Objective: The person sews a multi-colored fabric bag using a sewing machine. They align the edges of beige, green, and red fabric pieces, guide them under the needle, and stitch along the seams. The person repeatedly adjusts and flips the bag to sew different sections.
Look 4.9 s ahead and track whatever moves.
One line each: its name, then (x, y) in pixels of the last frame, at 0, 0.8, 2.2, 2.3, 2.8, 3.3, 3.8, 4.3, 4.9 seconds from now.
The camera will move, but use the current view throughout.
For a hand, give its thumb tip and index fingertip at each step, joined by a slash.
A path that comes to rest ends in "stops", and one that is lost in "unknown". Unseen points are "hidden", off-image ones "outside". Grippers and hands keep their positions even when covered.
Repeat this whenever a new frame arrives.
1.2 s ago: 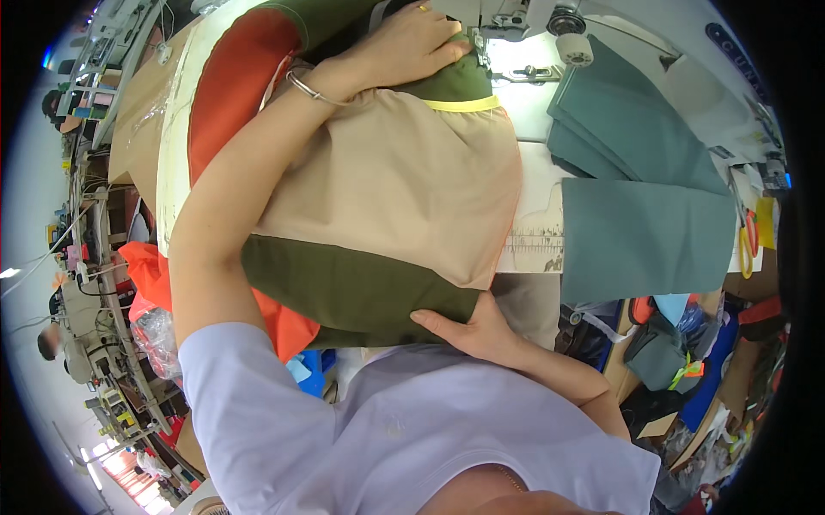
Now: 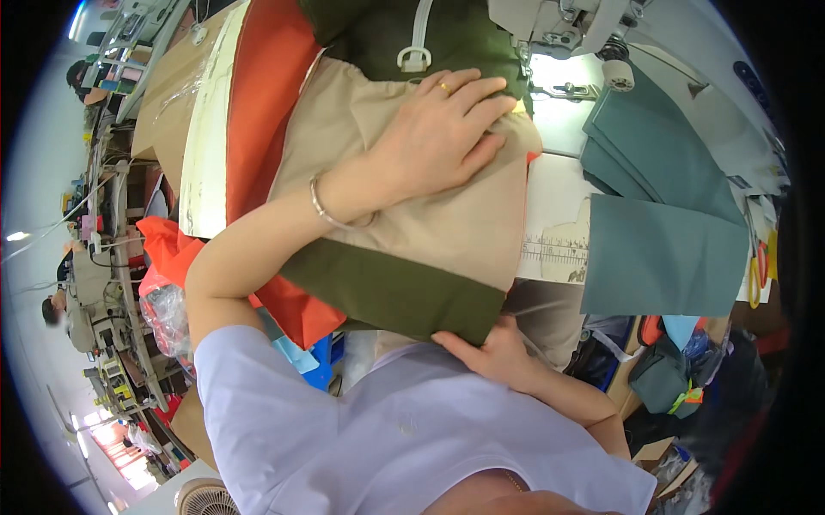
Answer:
beige, green and red fabric bag: (380, 174) (392, 178) (400, 157) (398, 159) (382, 165) (398, 146) (400, 147) (395, 145) (393, 143)
left hand: (491, 139)/(510, 102) (485, 127)/(486, 111) (502, 121)/(512, 113) (501, 119)/(511, 111) (475, 93)/(483, 94) (497, 97)/(501, 94) (495, 101)/(503, 89) (474, 114)/(508, 103) (485, 91)/(514, 83)
right hand: (437, 340)/(447, 325) (562, 244)/(568, 218) (527, 123)/(530, 112) (525, 124)/(526, 113) (545, 135)/(533, 91) (528, 203)/(509, 172) (518, 202)/(516, 184) (520, 196)/(517, 180) (528, 171)/(521, 155)

